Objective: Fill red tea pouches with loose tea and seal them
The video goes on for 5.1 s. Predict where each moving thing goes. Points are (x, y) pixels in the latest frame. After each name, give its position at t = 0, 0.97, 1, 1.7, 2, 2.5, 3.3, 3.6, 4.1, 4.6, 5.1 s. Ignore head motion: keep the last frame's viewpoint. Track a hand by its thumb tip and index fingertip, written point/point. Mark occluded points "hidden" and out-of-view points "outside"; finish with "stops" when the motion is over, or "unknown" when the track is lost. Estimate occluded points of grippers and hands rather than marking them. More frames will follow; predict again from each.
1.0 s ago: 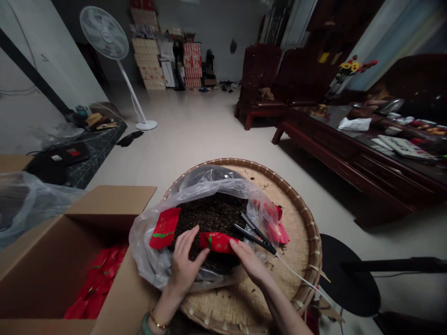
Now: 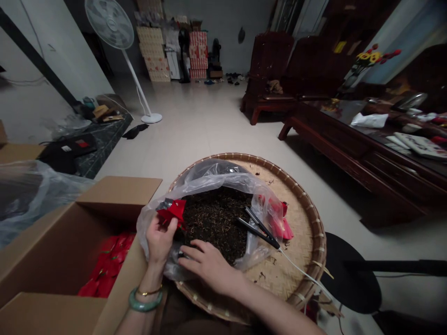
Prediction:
red foil tea pouch: (170, 216) (178, 219) (179, 219) (183, 218) (183, 218) (184, 218) (192, 229) (193, 229) (198, 232) (201, 230) (203, 230)
left hand: (176, 216)/(171, 210) (185, 221)/(181, 214) (186, 221)/(181, 214) (188, 221)/(183, 213) (189, 221)/(184, 213) (190, 220)/(185, 212) (196, 231)/(183, 210) (198, 232)/(186, 212) (191, 237)/(200, 224) (192, 232)/(196, 230) (196, 232)/(199, 231)
right hand: (191, 270)/(178, 264) (204, 236)/(201, 230) (206, 234)/(203, 230) (216, 224)/(213, 212) (210, 234)/(204, 218) (209, 213)/(208, 205) (210, 220)/(211, 201) (219, 231)/(214, 212) (221, 243)/(213, 228) (222, 221)/(221, 216) (225, 211)/(226, 215)

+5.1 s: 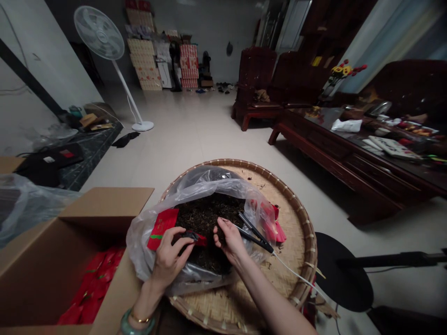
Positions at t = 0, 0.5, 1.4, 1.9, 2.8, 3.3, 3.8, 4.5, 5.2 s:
red foil tea pouch: (196, 239) (197, 238) (208, 235) (211, 234) (212, 233) (212, 236) (212, 236) (213, 237) (210, 239)
left hand: (188, 242)/(191, 241) (192, 244)/(198, 241) (205, 242)/(209, 238) (215, 241)/(217, 241) (213, 241)/(215, 240) (212, 242)/(214, 242) (212, 243)/(216, 243) (209, 243)/(213, 241) (208, 244)/(212, 243)
right hand: (217, 218)/(219, 222) (220, 222)/(216, 216) (231, 222)/(228, 221) (233, 209)/(224, 210) (223, 234)/(215, 214) (218, 236)/(208, 227) (218, 238)/(209, 233) (219, 242)/(214, 225) (215, 247)/(209, 239)

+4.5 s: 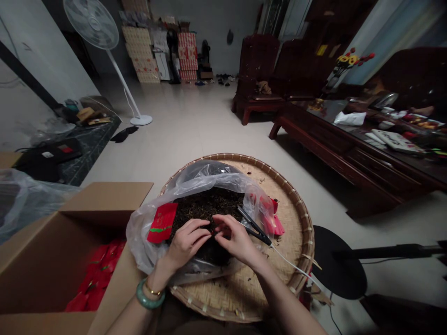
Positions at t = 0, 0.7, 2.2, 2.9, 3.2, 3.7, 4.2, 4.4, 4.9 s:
red foil tea pouch: (211, 231) (209, 233) (210, 231) (213, 232) (214, 232) (212, 242) (212, 232) (214, 233) (216, 235)
left hand: (207, 236)/(212, 234) (206, 237)/(210, 236) (207, 242)/(211, 241) (207, 241)/(212, 240) (208, 240)/(213, 240) (207, 225)/(207, 217) (214, 243)/(213, 243) (212, 241)/(212, 243) (216, 247)/(216, 244)
right hand: (217, 235)/(212, 219) (213, 240)/(207, 232) (219, 235)/(216, 236) (225, 237)/(215, 231) (221, 239)/(219, 240) (220, 228)/(221, 217) (228, 224)/(227, 218) (226, 228)/(225, 221) (225, 225)/(226, 231)

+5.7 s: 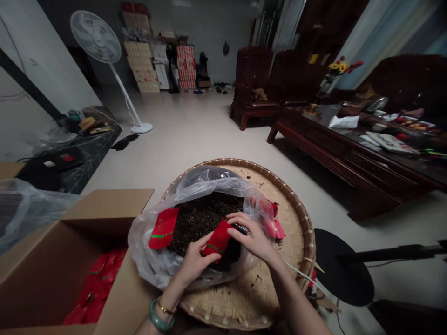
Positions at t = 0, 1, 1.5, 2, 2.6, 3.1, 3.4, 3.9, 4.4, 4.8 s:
red foil tea pouch: (219, 239) (218, 242) (218, 249) (218, 248) (218, 248) (219, 256) (219, 258) (219, 260) (220, 268) (219, 260)
left hand: (220, 256)/(218, 230) (221, 249)/(218, 227) (217, 237)/(211, 230) (215, 237)/(213, 241) (217, 238)/(214, 235) (221, 242)/(219, 245) (221, 240)/(216, 242) (232, 253)/(229, 251) (236, 267)/(233, 261) (234, 253)/(229, 252)
right hand: (227, 230)/(225, 227) (228, 240)/(225, 240) (225, 237)/(229, 241) (227, 237)/(229, 241) (226, 236)/(227, 241) (222, 242)/(223, 240) (222, 239)/(222, 241) (221, 241)/(222, 244) (219, 246)/(221, 250) (233, 227)/(231, 225)

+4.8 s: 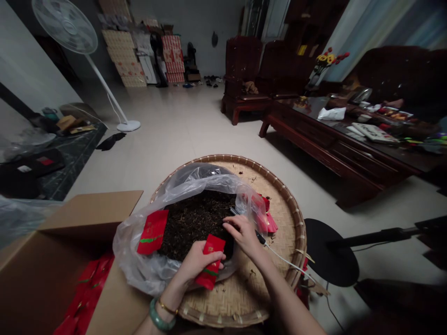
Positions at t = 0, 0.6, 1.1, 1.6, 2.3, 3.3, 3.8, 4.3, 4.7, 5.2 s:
red foil tea pouch: (210, 262) (207, 256) (210, 259) (211, 259) (210, 252) (209, 265) (215, 232) (11, 281) hidden hidden
black handheld heat sealer: (251, 230) (243, 228) (223, 236) (226, 237) (242, 224) (247, 230) stops
left hand: (226, 253)/(221, 251) (221, 248)/(218, 245) (226, 258)/(220, 255) (226, 256)/(220, 253) (224, 253)/(218, 250) (209, 232)/(215, 236) (207, 233)/(209, 221) (190, 236)/(198, 230) (154, 228)/(156, 225) (155, 227)/(157, 228)
right hand: (224, 226)/(222, 224) (235, 237)/(230, 218) (219, 239)/(213, 232) (221, 241)/(216, 234) (234, 227)/(233, 218) (219, 235)/(216, 243) (217, 242)/(219, 226) (174, 255)/(165, 236) (225, 222)/(217, 224) (214, 231)/(209, 233)

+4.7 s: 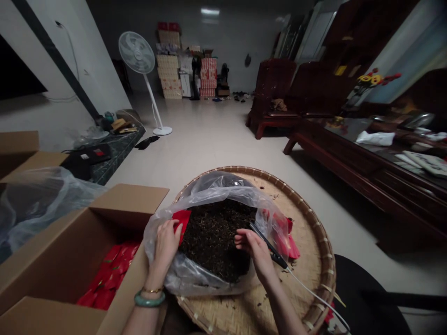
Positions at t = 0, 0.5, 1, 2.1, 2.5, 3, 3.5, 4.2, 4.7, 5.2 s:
red foil tea pouch: (180, 223) (181, 226) (180, 230) (224, 252) (224, 255) (225, 249) (227, 251) (224, 255) (204, 236) (202, 233)
left hand: (179, 223)/(180, 222) (180, 224)/(180, 224) (196, 237)/(202, 235) (223, 244)/(223, 239) (223, 246)/(223, 239) (219, 249)/(221, 248) (219, 244)/(224, 239) (219, 260)/(227, 243) (205, 240)/(204, 228) (202, 237)/(201, 228)
right hand: (248, 232)/(238, 233) (236, 239)/(229, 240) (238, 232)/(229, 232) (234, 241)/(230, 230) (230, 242)/(230, 242) (237, 242)/(234, 244) (233, 249)/(225, 251) (231, 251)/(219, 257) (227, 248)/(216, 224) (219, 243)/(215, 231)

